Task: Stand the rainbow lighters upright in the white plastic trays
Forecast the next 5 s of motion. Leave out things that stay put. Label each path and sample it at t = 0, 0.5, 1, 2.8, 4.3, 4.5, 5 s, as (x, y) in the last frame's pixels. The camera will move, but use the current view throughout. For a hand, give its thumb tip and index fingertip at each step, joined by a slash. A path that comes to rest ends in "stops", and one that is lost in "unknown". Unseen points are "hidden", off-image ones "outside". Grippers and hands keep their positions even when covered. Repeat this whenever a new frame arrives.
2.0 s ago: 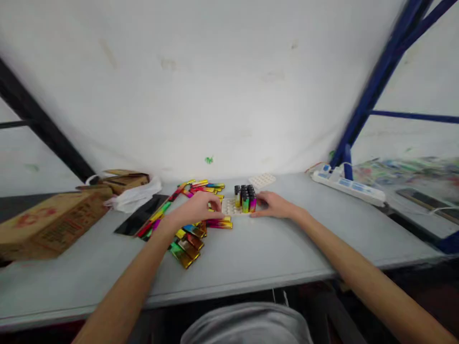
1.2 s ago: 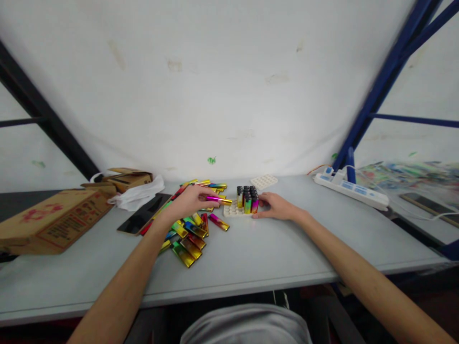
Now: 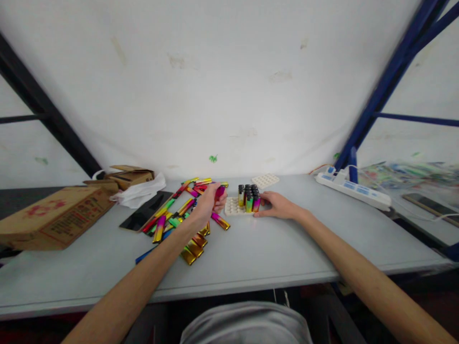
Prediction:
pink and gold lighter: (219, 195) (225, 195) (240, 201) stops
silver and gold lighter: hidden hidden hidden hidden hidden (218, 192) (226, 198)
left hand: (223, 182)/(221, 200) (232, 187)/(229, 195) (242, 201)/(244, 198) (206, 185)/(205, 180) unknown

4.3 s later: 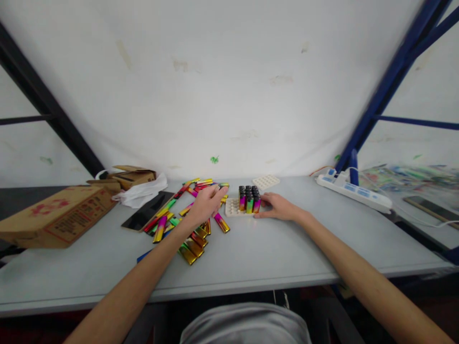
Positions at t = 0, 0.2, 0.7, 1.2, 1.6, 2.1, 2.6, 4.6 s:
silver and gold lighter: hidden (219, 193) (227, 198) (243, 205) (243, 204) (242, 209) stops

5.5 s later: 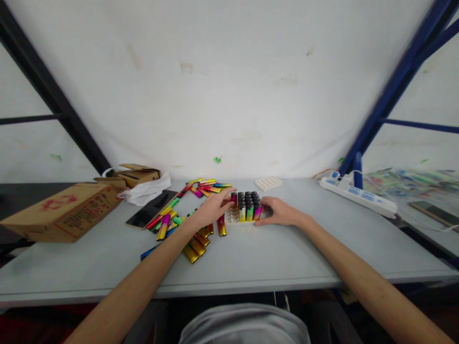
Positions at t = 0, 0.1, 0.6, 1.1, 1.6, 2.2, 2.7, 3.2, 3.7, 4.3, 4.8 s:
pink and gold lighter: (222, 225) (222, 225) (220, 221) (225, 199) (216, 189) (219, 195) (229, 201) (235, 203) stops
left hand: (233, 203)/(239, 191) (229, 201)/(234, 190) (226, 217)/(212, 221) (230, 196)/(225, 197) (225, 180)/(223, 186) (226, 184)/(222, 197) (234, 197)/(233, 199) (236, 203)/(239, 200) (232, 201)/(227, 192) (206, 209)/(208, 206) (213, 205)/(212, 197)

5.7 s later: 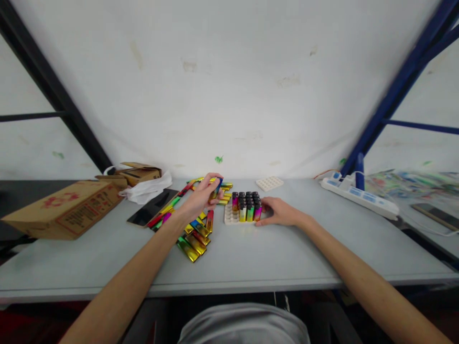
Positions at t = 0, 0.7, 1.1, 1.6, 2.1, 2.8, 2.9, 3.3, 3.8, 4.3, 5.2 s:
blue and gold lighter: (217, 188) (215, 190) (229, 201) (235, 204) (235, 204) (235, 204) (235, 204) (235, 204) (235, 204) (235, 204) hidden
silver and gold lighter: hidden hidden hidden hidden hidden hidden (205, 193) (214, 188) (222, 195) (223, 193) (235, 208)
left hand: (223, 179)/(223, 180) (220, 180)/(219, 193) (236, 196)/(234, 197) (238, 205)/(237, 199) (224, 194)/(227, 193) (208, 203)/(208, 194) (211, 199)/(209, 192) (220, 178)/(218, 180) (225, 185)/(221, 201) (224, 180)/(228, 195) (237, 207)/(238, 202)

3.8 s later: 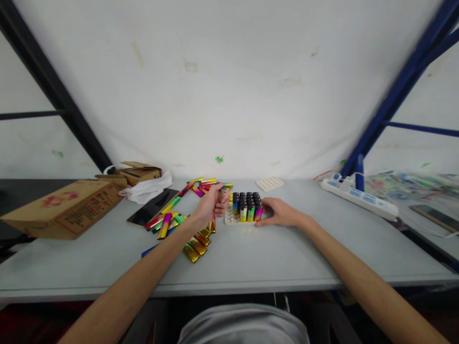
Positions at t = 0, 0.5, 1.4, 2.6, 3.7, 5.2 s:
silver and gold lighter: (222, 195) (223, 193) (235, 208) (235, 209) (235, 209) hidden
red and gold lighter: hidden hidden hidden hidden (206, 180) (237, 206)
left hand: (225, 186)/(222, 202) (225, 180)/(228, 196) (237, 208)/(238, 202) (199, 198)/(206, 194) (216, 179)/(213, 181) (238, 199)/(237, 197)

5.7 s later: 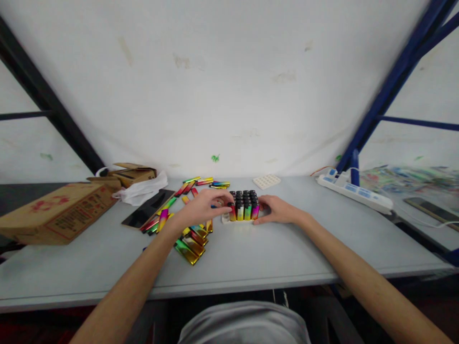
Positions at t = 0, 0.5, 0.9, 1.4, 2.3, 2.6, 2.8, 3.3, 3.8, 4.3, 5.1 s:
red and gold lighter: (209, 226) (209, 226) (209, 220) (213, 192) (217, 194) (226, 196) (225, 201) stops
left hand: (232, 209)/(233, 206) (217, 201)/(214, 202) (213, 216)/(212, 210) (223, 187)/(219, 189) (224, 183)/(223, 192) (233, 193)/(232, 196) (232, 199)/(231, 197) (224, 205)/(229, 197) (214, 206)/(217, 200) (214, 197)/(217, 194) (212, 180)/(208, 181)

